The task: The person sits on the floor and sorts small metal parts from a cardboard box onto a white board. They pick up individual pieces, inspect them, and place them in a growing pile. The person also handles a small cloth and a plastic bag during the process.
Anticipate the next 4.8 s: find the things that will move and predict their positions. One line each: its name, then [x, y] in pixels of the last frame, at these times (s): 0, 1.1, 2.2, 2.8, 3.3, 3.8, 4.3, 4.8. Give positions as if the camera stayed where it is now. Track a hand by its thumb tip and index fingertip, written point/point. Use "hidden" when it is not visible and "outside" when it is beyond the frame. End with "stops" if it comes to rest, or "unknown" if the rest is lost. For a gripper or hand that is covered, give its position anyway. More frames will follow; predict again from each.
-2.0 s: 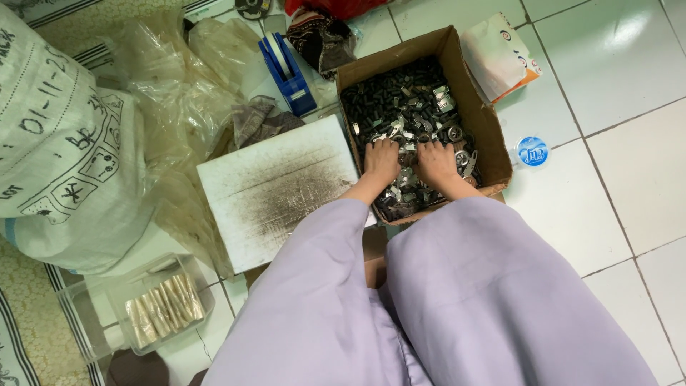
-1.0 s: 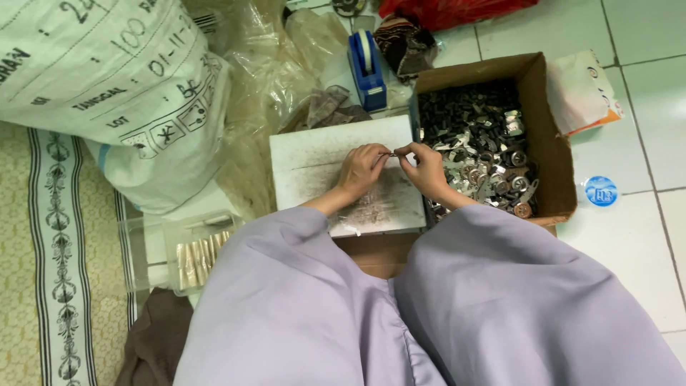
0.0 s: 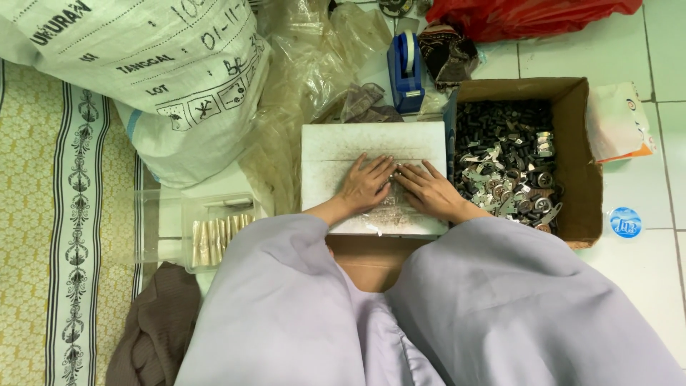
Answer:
round silver metal disc: hidden hidden [494, 177] [448, 151] [410, 157] [403, 159] [402, 156] [397, 168]
left hand: [390, 185]/[397, 164] [465, 205]/[472, 190] [488, 175]/[487, 174] [441, 146]/[442, 141] [405, 156]/[411, 145] [399, 176]/[399, 160] [396, 164]/[399, 155] [470, 178]/[481, 156]
right hand: [404, 192]/[394, 175] [482, 216]/[480, 199] [491, 181]/[492, 172] [448, 172]/[453, 150] [410, 168]/[416, 161] [413, 172]/[411, 158] [408, 177]/[403, 150] [480, 177]/[498, 154]

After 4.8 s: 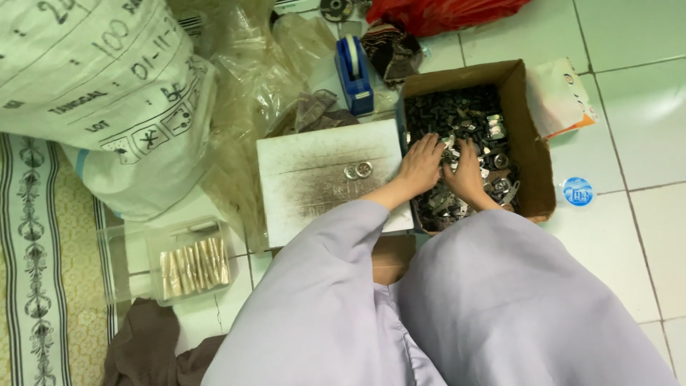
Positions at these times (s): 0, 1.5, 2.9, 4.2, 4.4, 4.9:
round silver metal disc: hidden [459, 171] [366, 163] stops
left hand: [436, 166]/[443, 144] [446, 175]/[445, 170] [360, 191]/[362, 166] [403, 161]/[410, 132] [425, 177]/[431, 146] [426, 202]/[437, 179]
right hand: [445, 164]/[459, 140] [450, 175]/[452, 182] [373, 165]/[370, 155] [407, 155]/[410, 136] [438, 168]/[441, 145] [450, 207]/[447, 193]

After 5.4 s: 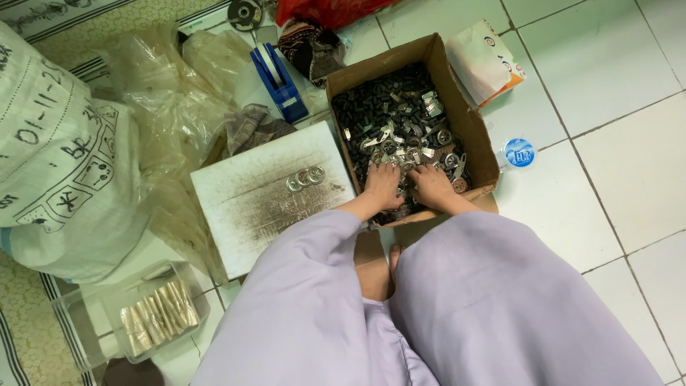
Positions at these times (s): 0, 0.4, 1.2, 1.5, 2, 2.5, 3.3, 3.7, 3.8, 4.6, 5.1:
round silver metal disc: hidden hidden [392, 156] [368, 140] [314, 153] [306, 161] [307, 159] [300, 167] stops
left hand: [401, 197]/[394, 174] [398, 190]/[397, 171] [392, 155]/[373, 137] [367, 138]/[365, 128] [316, 144]/[317, 138] [314, 162]/[307, 149] [321, 168]/[313, 154] [350, 135]/[344, 121] [379, 137]/[376, 117] [406, 188]/[402, 165] [400, 178]/[395, 169]
right hand: [413, 191]/[412, 177] [410, 187]/[410, 174] [397, 155]/[400, 148] [374, 141]/[377, 132] [334, 153]/[323, 138] [335, 168]/[325, 156] [339, 177]/[325, 152] [366, 141]/[366, 113] [380, 137]/[380, 111] [421, 187]/[422, 166] [414, 178]/[415, 176]

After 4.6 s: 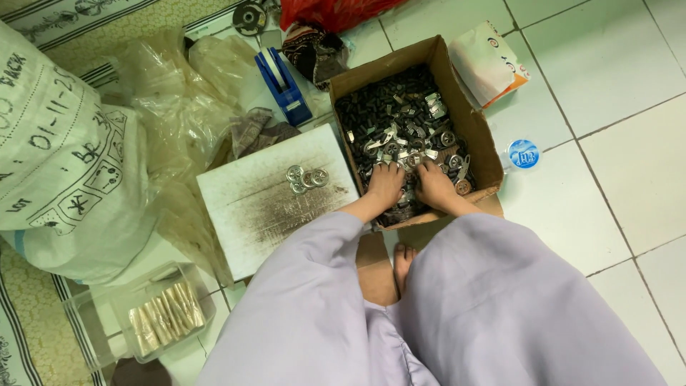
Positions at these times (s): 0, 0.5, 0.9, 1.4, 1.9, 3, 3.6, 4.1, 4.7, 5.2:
round silver metal disc: hidden hidden [408, 155] [377, 135] [311, 163] [298, 162] [293, 176] stops
left hand: [402, 192]/[399, 169] [396, 182]/[391, 173] [405, 159]/[404, 151] [375, 136]/[378, 131] [312, 154]/[310, 144] [314, 174]/[308, 159] [389, 165]/[390, 150] [392, 202]/[398, 172] [398, 196]/[389, 176] [396, 190]/[393, 182]
right hand: [417, 190]/[419, 170] [409, 183]/[411, 180] [411, 159]/[410, 157] [390, 133]/[392, 127] [334, 154]/[332, 149] [325, 174]/[316, 160] [391, 158]/[397, 124] [409, 202]/[408, 172] [403, 187]/[405, 175] [402, 193]/[399, 180]

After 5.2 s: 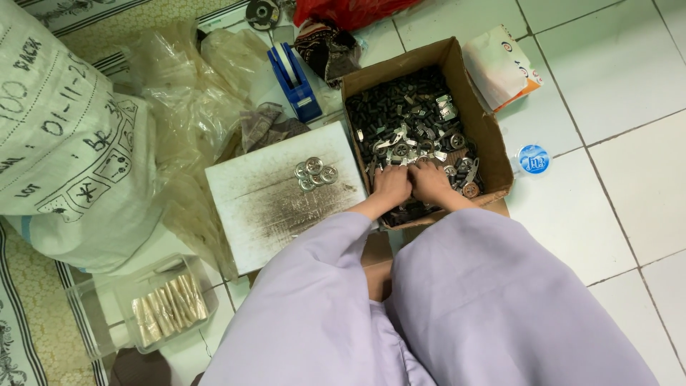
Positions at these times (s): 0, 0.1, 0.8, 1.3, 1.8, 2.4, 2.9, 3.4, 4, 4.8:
round silver metal disc: hidden hidden hidden hidden hidden hidden hidden hidden [416, 154] [338, 159]
left hand: [407, 182]/[405, 175] [410, 177]/[407, 172] [329, 144]/[333, 137] [328, 165]/[328, 150] [324, 161]/[319, 142] [401, 163]/[405, 148] [403, 190]/[407, 174] [404, 187]/[402, 174] [410, 162]/[404, 151] [337, 157]/[338, 153]
right hand: [413, 185]/[411, 173] [410, 181]/[411, 170] [352, 143]/[346, 137] [339, 152]/[331, 148] [343, 154]/[336, 140] [413, 166]/[413, 132] [420, 186]/[418, 171] [420, 189]/[420, 175] [419, 158]/[419, 154] [351, 159]/[346, 154]

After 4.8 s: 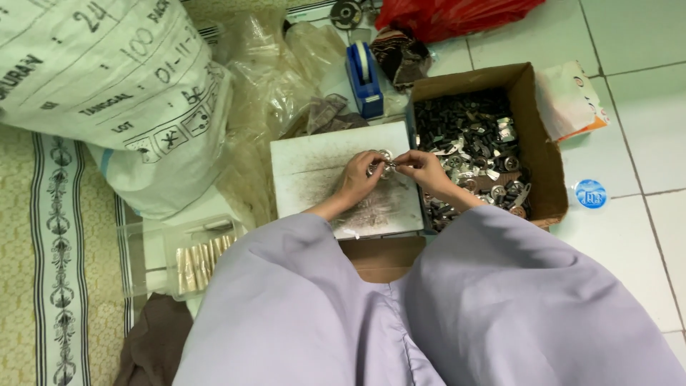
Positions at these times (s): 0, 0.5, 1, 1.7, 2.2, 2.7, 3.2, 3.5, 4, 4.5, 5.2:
round silver metal disc: [389, 163] [358, 178] stops
left hand: [384, 162]/[386, 159] [354, 182]/[354, 177] [361, 185]/[358, 174] [420, 168]/[425, 150] [440, 208]/[444, 184] [439, 216]/[440, 197] [442, 188]/[446, 170] [437, 194]/[446, 178] [432, 197]/[430, 193] [439, 198]/[441, 195] [435, 197]/[440, 188]
right hand: [397, 167]/[393, 161] [372, 183]/[366, 181] [376, 187]/[368, 173] [425, 150]/[431, 128] [450, 212]/[452, 185] [453, 208]/[460, 191] [451, 201]/[455, 179] [453, 205]/[452, 183] [452, 208]/[457, 190] stops

